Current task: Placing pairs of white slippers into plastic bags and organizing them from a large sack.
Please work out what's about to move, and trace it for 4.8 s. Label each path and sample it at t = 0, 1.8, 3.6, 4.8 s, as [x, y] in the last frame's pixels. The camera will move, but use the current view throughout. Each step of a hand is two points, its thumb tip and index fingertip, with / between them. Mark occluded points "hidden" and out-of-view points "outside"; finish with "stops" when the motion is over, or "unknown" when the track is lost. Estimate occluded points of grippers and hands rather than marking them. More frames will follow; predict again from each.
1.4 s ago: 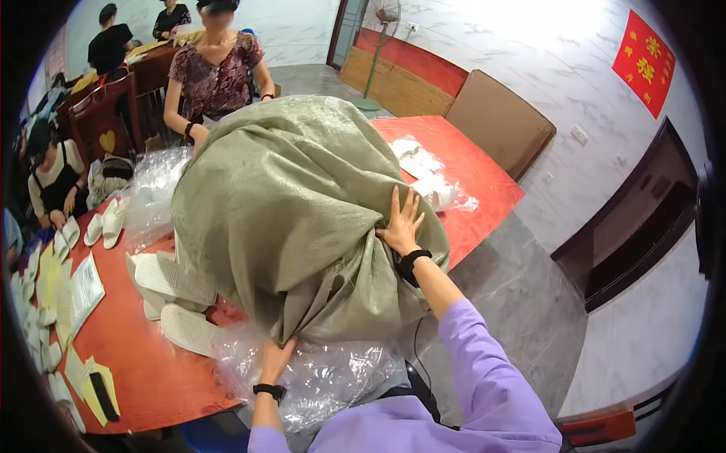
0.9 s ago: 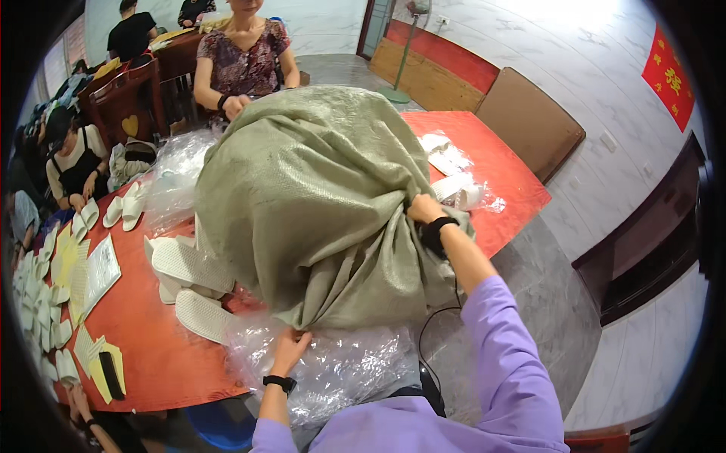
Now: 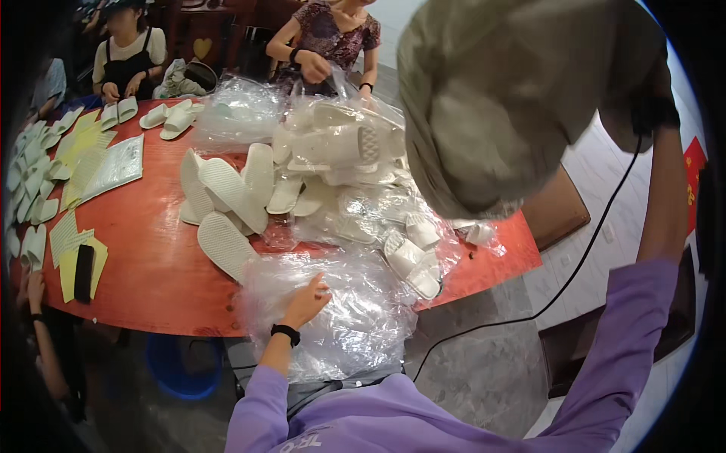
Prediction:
green woven sack: [510, 102] [385, 157] [370, 171] [332, 240]
left hand: [315, 304]/[304, 281] [328, 314]/[322, 295] [317, 324]/[309, 299] [294, 237]/[279, 208]
right hand: [641, 40]/[635, 33] [510, 71]/[512, 60] [375, 241]/[385, 220] [329, 311]/[321, 298]

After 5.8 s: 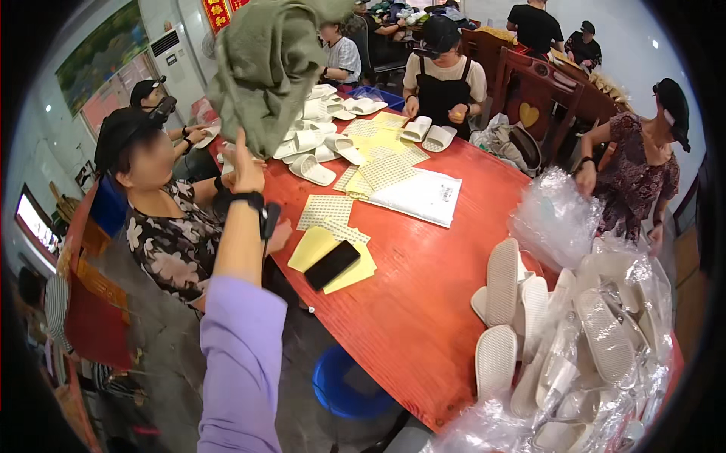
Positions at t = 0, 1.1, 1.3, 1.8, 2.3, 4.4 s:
green woven sack: [268, 68] [318, 315] [318, 315] hidden hidden hidden
stack of clear plastic bags: [482, 434] [482, 434] [464, 445] [460, 444] outside [233, 216]
left hand: [216, 135]/[217, 131] [424, 426]/[421, 402] [448, 442]/[421, 408] [443, 428]/[424, 415] [462, 452]/[442, 413] [200, 245]/[197, 243]
right hand: outside/[486, 450] outside outside outside/[479, 444] outside/[472, 441] outside

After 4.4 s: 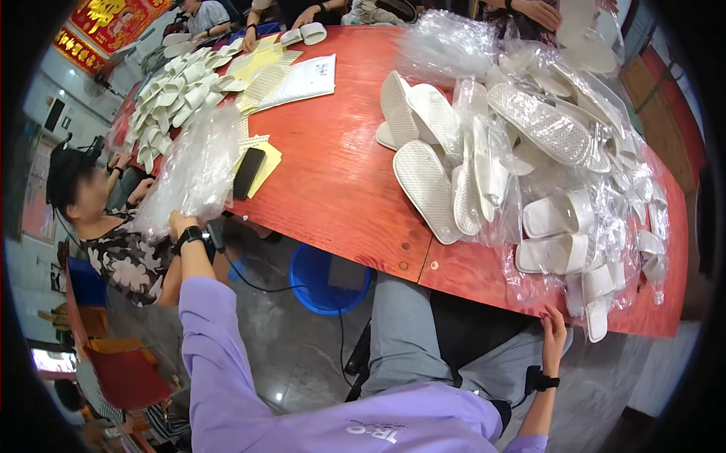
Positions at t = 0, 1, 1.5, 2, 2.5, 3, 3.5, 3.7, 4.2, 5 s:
stack of clear plastic bags: [195, 170] [237, 152] [233, 130] [233, 130] [233, 130] hidden hidden hidden hidden hidden
bagged pair of white slippers: [598, 294] [615, 304] [621, 302] [616, 292] [618, 292] [618, 292] [625, 312] [629, 297] [629, 229] [624, 249]
bagged stacked pair of white slippers: [481, 170] [481, 170] [481, 170] [490, 179] [486, 177] [488, 207] [502, 229] stops
bagged side-by-side pair of white slippers: [556, 233] [556, 233] [556, 233] [556, 233] [549, 262] [592, 252] [562, 269] stops
left hand: [182, 209]/[181, 211] [207, 167]/[198, 158] [353, 244]/[357, 232] [492, 213]/[461, 179] [479, 201]/[450, 172] [468, 235]/[459, 211] [479, 261]/[467, 228] [464, 275]/[460, 247] [459, 284]/[454, 262] [443, 305]/[447, 291]
right hand: [546, 318]/[546, 306] [597, 326]/[615, 315] [617, 297]/[627, 285] [606, 282]/[620, 266] [521, 297]/[522, 275] [573, 259]/[571, 249] [612, 328]/[633, 324] [617, 303]/[630, 295] [623, 241]/[628, 225] [617, 290]/[632, 274]

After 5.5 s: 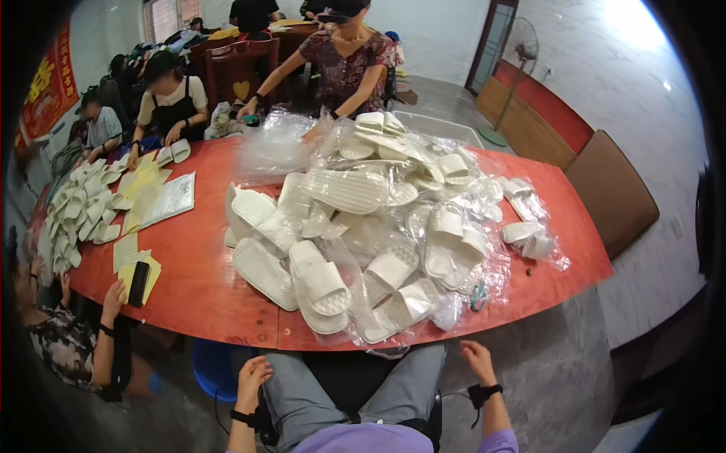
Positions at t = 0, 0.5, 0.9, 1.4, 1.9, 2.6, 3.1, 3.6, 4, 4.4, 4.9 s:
left hand: [262, 365]/[265, 359] [258, 376]/[258, 370] [266, 359]/[267, 355] [272, 358]/[277, 350] [284, 356]/[288, 348] [307, 342]/[309, 336] [322, 335]/[323, 327] [321, 340]/[325, 329] [312, 348]/[310, 337] [289, 361]/[291, 352] [285, 383]/[271, 379]
right hand: [466, 349]/[463, 343] [445, 402]/[442, 400] [444, 403]/[444, 390] [442, 393]/[447, 381] [447, 336]/[438, 333] [450, 323]/[446, 323] [468, 296]/[461, 299] [471, 296]/[465, 298] [460, 315]/[456, 313] [452, 344]/[448, 340] [432, 399]/[438, 397]

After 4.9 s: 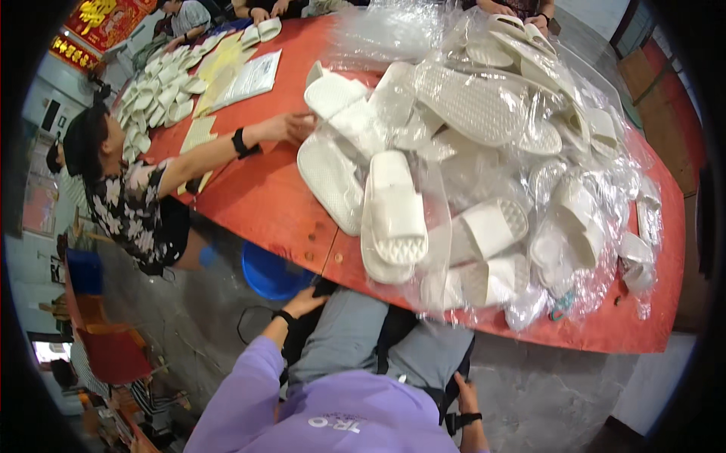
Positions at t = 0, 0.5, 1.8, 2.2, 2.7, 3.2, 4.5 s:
black office chair: [391, 334] [399, 352] [412, 333] [407, 353] [409, 334] stops
left hand: [326, 300]/[316, 289] [335, 306]/[332, 297] [339, 292]/[328, 289] [337, 309]/[330, 302] [332, 273]/[336, 259] [337, 255]/[348, 247] [334, 261]/[345, 253]
right hand: [458, 375]/[464, 373] [469, 370]/[469, 371] [477, 359]/[478, 359] [473, 371]/[476, 367] [481, 357]/[480, 359] [491, 336]/[499, 318] [519, 328]/[516, 323]

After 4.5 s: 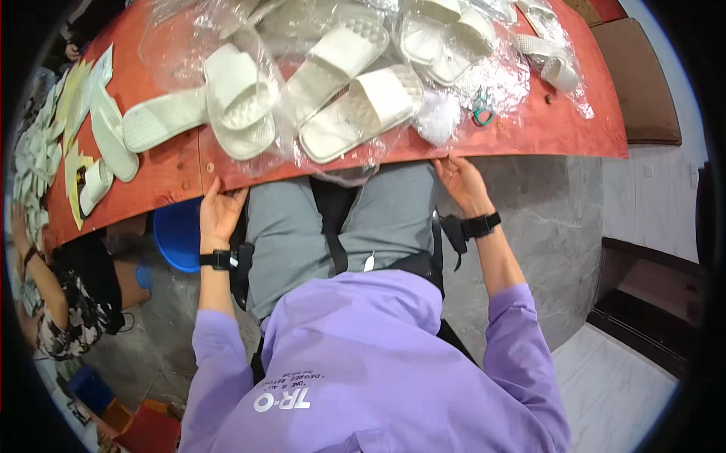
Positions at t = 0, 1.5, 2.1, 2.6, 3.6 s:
black office chair: [335, 215] [352, 226] [355, 231] [344, 218] [350, 223]
left hand: [219, 176]/[229, 164] [265, 223]/[249, 219] [268, 227]/[250, 225] [213, 266]/[211, 259] [316, 382]/[322, 369]
right hand: [453, 155]/[447, 152] [441, 216]/[439, 218] [444, 209]/[444, 215] [462, 253]/[457, 241] [461, 258]/[449, 266]

